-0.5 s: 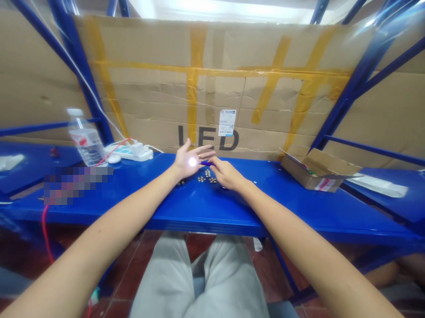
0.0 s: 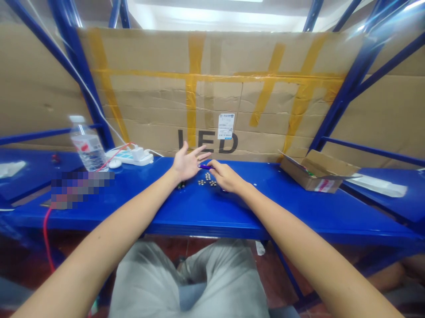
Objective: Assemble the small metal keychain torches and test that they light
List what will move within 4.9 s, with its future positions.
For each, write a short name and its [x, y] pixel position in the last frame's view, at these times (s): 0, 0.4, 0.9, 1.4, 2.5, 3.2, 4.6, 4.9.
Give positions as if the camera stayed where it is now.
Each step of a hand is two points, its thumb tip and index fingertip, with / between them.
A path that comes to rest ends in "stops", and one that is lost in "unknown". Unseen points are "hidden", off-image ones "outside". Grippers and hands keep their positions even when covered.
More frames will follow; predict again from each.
left hand: [193, 140]/[210, 145] [188, 142]/[209, 149] [188, 142]/[210, 149] [188, 142]/[210, 149] [189, 143]/[212, 151] [190, 143]/[212, 151] [202, 163]/[204, 165] [208, 166]/[210, 164]
right hand: [210, 169]/[206, 170] [211, 169]/[205, 169] [211, 170]/[203, 169] [211, 170]/[203, 168] [212, 169]/[204, 166] [212, 169]/[203, 168] [217, 166]/[216, 169] [221, 160]/[219, 163]

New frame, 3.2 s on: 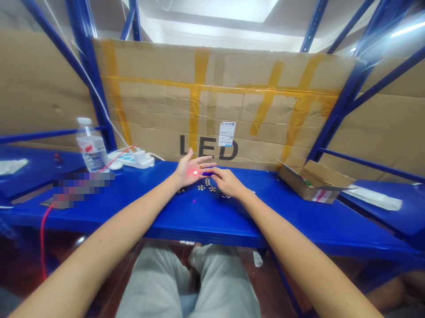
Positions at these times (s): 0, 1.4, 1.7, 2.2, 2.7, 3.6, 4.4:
blue metal keychain torch: [209, 174] [209, 169] [212, 168] [201, 167] [209, 166] [210, 167] [206, 167]
left hand: [192, 148]/[213, 157] [202, 168]/[204, 170] [208, 171]/[210, 170] [198, 166]/[198, 167] [206, 165]/[204, 165] [201, 169]/[209, 170] [200, 164]/[207, 163]
right hand: [212, 175]/[203, 173] [217, 172]/[216, 175] [221, 167]/[219, 169] [227, 164]/[228, 161] [228, 166]/[228, 162] [226, 168]/[226, 165] [225, 171]/[224, 167]

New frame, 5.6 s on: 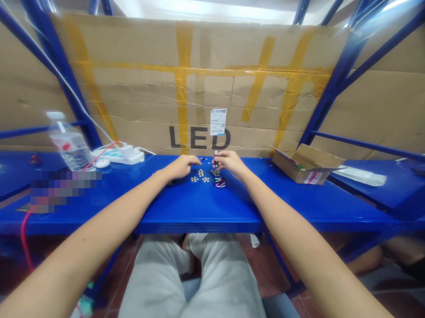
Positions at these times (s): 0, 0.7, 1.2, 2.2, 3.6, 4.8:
left hand: [189, 165]/[203, 166] [184, 171]/[199, 168] [182, 170]/[194, 171] [186, 173]/[189, 173] [205, 161]/[208, 158] [211, 163]/[215, 161]

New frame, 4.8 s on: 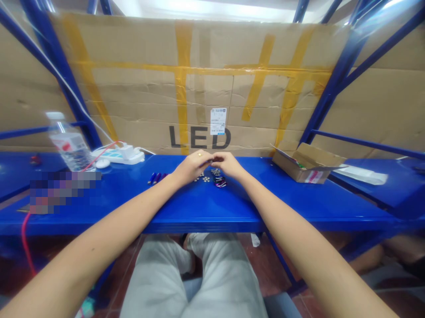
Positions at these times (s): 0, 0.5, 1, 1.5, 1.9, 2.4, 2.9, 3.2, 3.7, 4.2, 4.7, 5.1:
left hand: [211, 162]/[216, 160] [211, 163]/[213, 162] [202, 157]/[204, 156] [186, 172]/[188, 172] [186, 173]/[187, 173] [186, 170]/[188, 172] [208, 163]/[207, 162] [209, 164]/[209, 163] [191, 161]/[192, 163] [179, 175]/[182, 174] [184, 174]/[185, 174] [188, 170]/[190, 172]

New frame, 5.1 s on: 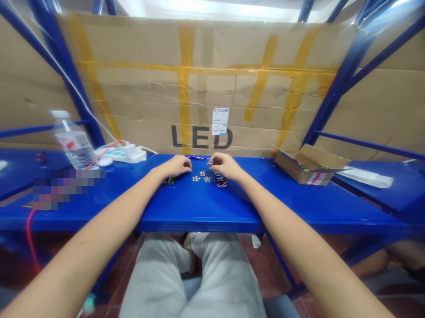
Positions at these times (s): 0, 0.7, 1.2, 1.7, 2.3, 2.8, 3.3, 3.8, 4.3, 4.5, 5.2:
blue metal torch body: [210, 163] [211, 164] [212, 162] [211, 162] [212, 162] [209, 159] [198, 153] [198, 155] [198, 154] [201, 155] [208, 161]
torch end cap with keychain: hidden hidden hidden hidden hidden hidden [220, 171] [219, 169] [221, 166] [223, 157] [213, 161]
left hand: [190, 170]/[191, 172] [185, 173]/[188, 175] [202, 165]/[211, 159] [205, 165]/[212, 161] [211, 164]/[212, 163] [209, 163]/[209, 160] [197, 150]/[199, 147] [200, 153]/[203, 151] [201, 152]/[202, 151] [204, 154]/[205, 151] [209, 164]/[213, 163]
right hand: [210, 168]/[210, 164] [211, 169]/[210, 165] [212, 167]/[212, 163] [213, 168]/[213, 164] [210, 168]/[211, 164] [209, 169]/[209, 164] [225, 168]/[220, 167] [223, 169]/[215, 168] [222, 167]/[221, 166] [220, 158]/[221, 155] [214, 162]/[214, 159]

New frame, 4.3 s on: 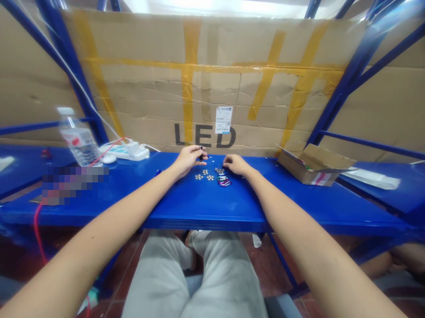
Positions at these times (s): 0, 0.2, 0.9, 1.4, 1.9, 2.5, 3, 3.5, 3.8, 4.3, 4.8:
blue metal torch body: [201, 153] [204, 153] [211, 160] [211, 161] [211, 163] [212, 162] [212, 161] [212, 160] [212, 159] [213, 163] [215, 162]
torch end cap with keychain: [224, 165] [226, 156] [216, 160] [216, 161] [216, 164] [217, 163] [216, 162] [217, 162] [217, 161] [217, 163] [219, 164]
left hand: [204, 151]/[206, 149] [207, 153]/[208, 150] [212, 163]/[216, 162] [212, 161]/[211, 168] [212, 166]/[213, 166] [212, 162]/[213, 164] [213, 162]/[212, 168] [213, 161]/[213, 165] [212, 160]/[213, 162] [213, 163]/[214, 166] [215, 163]/[217, 165]
right hand: [224, 165]/[223, 165] [223, 157]/[224, 154] [217, 160]/[217, 158] [218, 161]/[215, 162] [217, 164]/[215, 168] [212, 162]/[219, 163] [218, 162]/[217, 165] [219, 161]/[217, 163] [217, 159]/[217, 163] [215, 164]/[220, 171] [217, 163]/[222, 169]

